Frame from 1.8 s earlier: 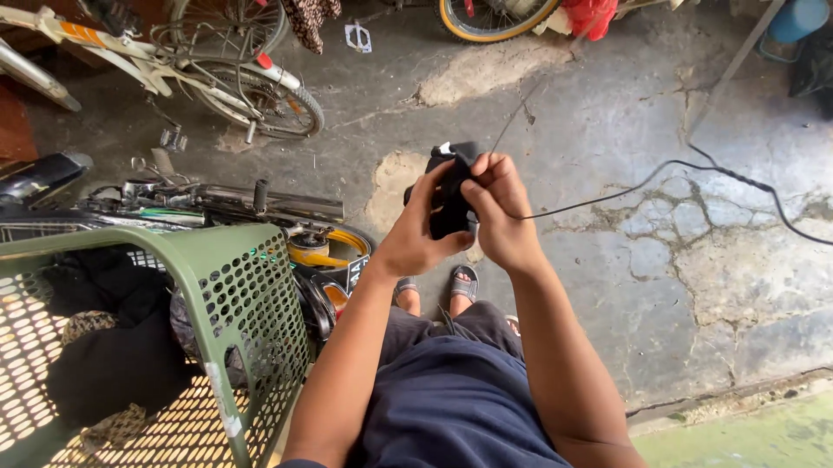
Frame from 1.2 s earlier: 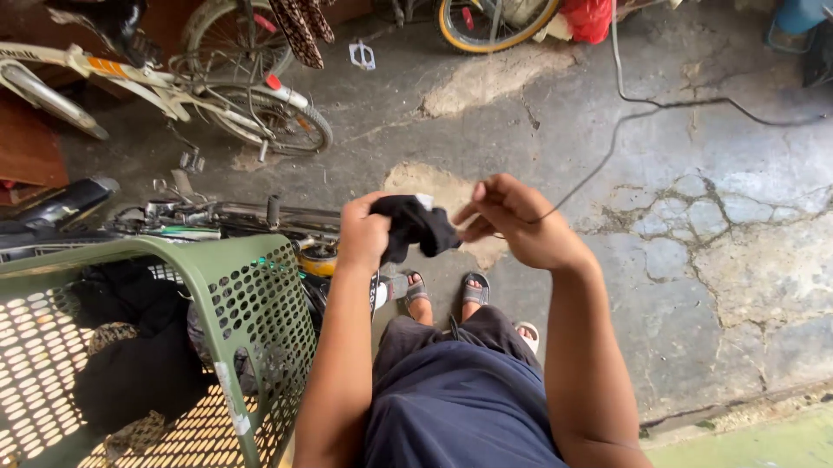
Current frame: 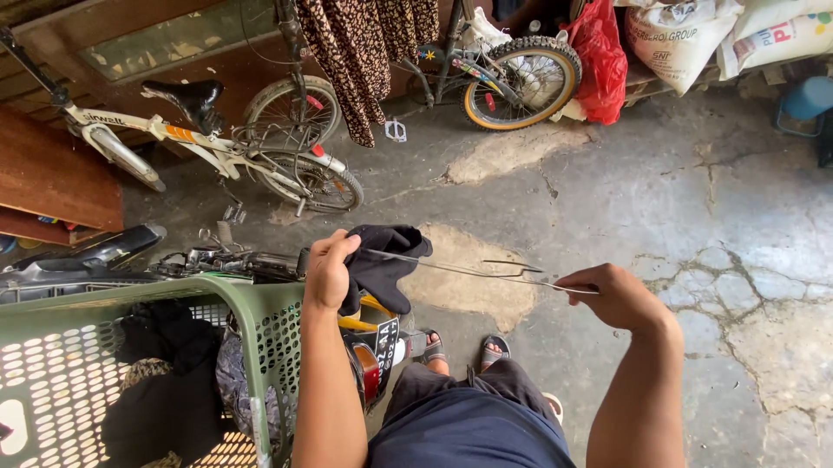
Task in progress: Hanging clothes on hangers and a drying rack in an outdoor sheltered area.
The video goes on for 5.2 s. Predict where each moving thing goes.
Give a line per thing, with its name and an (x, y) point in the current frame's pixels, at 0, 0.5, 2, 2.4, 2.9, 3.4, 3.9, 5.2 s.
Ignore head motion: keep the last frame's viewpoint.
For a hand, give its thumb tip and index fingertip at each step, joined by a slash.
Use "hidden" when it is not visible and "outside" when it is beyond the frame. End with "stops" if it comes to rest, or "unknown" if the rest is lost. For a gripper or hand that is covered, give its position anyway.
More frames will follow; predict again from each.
small black shirt: (381, 263) (402, 274) (419, 212) (455, 191) (474, 216) (477, 176) (484, 190) (483, 206)
thin wire hanger: (475, 269) (453, 264) (466, 174) (500, 170) (536, 156) (466, 186) (470, 189) (471, 197)
left hand: (349, 241)/(351, 255) (402, 246)/(402, 247) (414, 162)/(416, 167) (457, 142)/(453, 145) (485, 132)/(482, 138) (442, 155)/(439, 155) (431, 161)/(429, 163) (482, 182)/(480, 171)
right hand: (570, 290)/(559, 281) (539, 276)/(531, 264) (411, 415)/(399, 411) (463, 356)/(459, 346) (497, 202)/(493, 210) (557, 174)/(548, 180) (558, 185)/(545, 196) (542, 198)/(540, 190)

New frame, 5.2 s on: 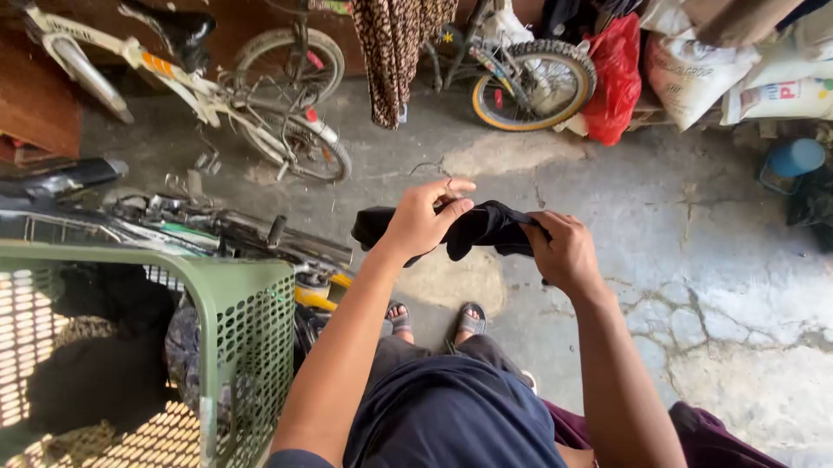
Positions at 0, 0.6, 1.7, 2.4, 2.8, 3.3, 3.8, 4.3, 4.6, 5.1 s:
small black shirt: (466, 226) (466, 259) (481, 229) (466, 240) (443, 249) (450, 253) (454, 266) (395, 250) (391, 239) (444, 241)
thin wire hanger: (456, 214) (460, 241) (492, 193) (466, 199) (446, 217) (436, 217) (438, 231) (444, 231) (439, 229) (433, 201)
left hand: (468, 203)/(468, 190) (414, 247)/(408, 236) (388, 181)/(386, 178) (454, 198)/(448, 195) (433, 210)/(430, 212) (450, 224)/(446, 209) (464, 227)/(441, 223) (480, 233)/(460, 225) (474, 232)/(458, 219) (442, 197)/(450, 180)
right hand: (527, 227)/(527, 218) (524, 251)/(518, 244) (565, 212)/(569, 202) (531, 213)/(537, 202) (535, 253)/(533, 241) (498, 245)/(493, 234) (498, 255)/(495, 244) (482, 253)/(480, 245) (477, 252)/(474, 244) (507, 243)/(503, 215)

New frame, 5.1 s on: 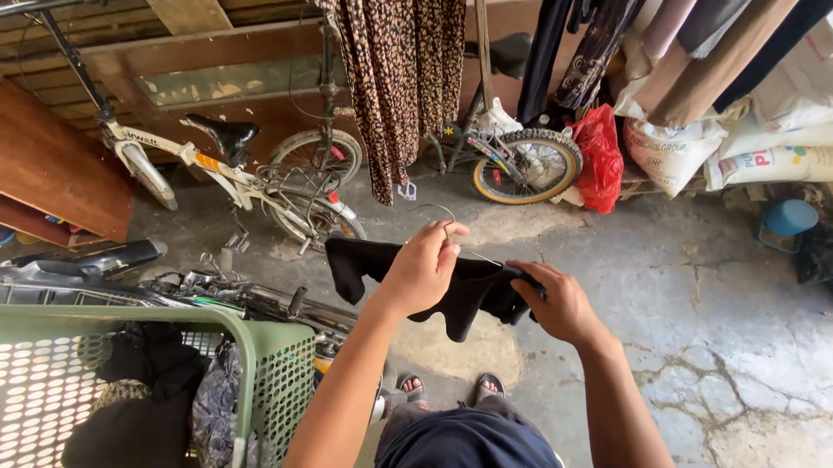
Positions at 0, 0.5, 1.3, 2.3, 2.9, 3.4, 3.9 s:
small black shirt: (456, 286) (455, 275) (403, 253) (459, 187) (456, 197) (399, 168) (328, 134)
thin wire hanger: (445, 250) (441, 232) (422, 204) (434, 148) (435, 147) (348, 81) (251, 26)
left hand: (453, 246)/(460, 231) (448, 223)/(461, 204) (361, 202)/(360, 193) (445, 137)/(438, 138) (447, 131)/(440, 132) (335, 53)/(334, 45) outside
right hand: (514, 287)/(509, 262) (498, 259)/(499, 252) (471, 230)/(469, 223) (485, 168)/(474, 153) (481, 166)/(470, 152) (461, 157)/(452, 145) (392, 155)/(391, 134)

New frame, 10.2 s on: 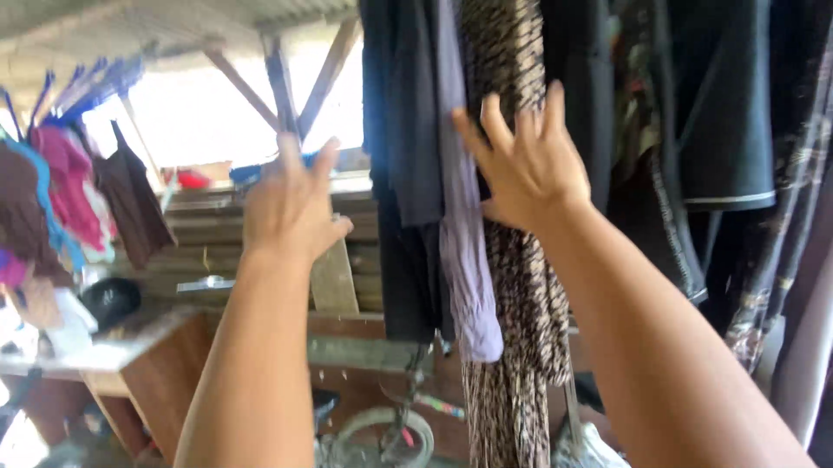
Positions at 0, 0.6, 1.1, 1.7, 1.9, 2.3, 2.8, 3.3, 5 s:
left hand: (343, 215)/(320, 153) (363, 205)/(351, 104) (416, 214)/(390, 91) outside outside outside outside outside outside
right hand: (482, 208)/(462, 109) (495, 147)/(467, 81) unknown

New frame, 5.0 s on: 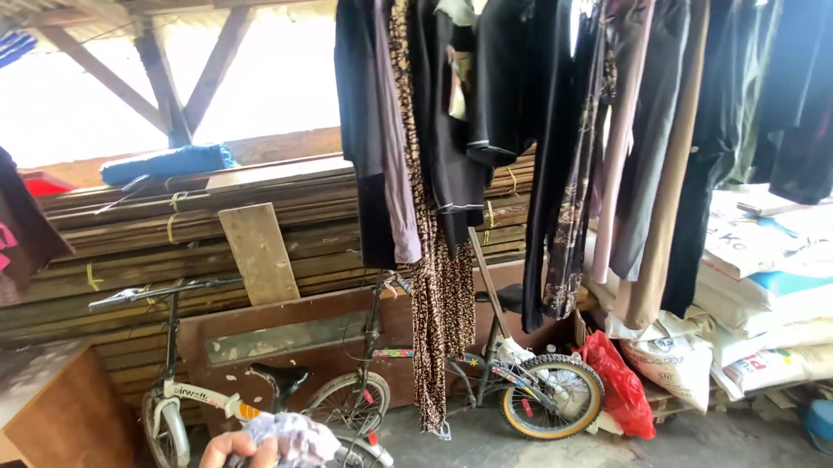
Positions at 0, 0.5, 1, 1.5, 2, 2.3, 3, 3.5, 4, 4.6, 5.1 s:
grey-lilac patterned garment: (289, 439) (311, 421) (346, 391) (364, 352) (403, 297) (471, 263) (631, 212) (605, 182) (616, 166) (632, 130) (640, 116)

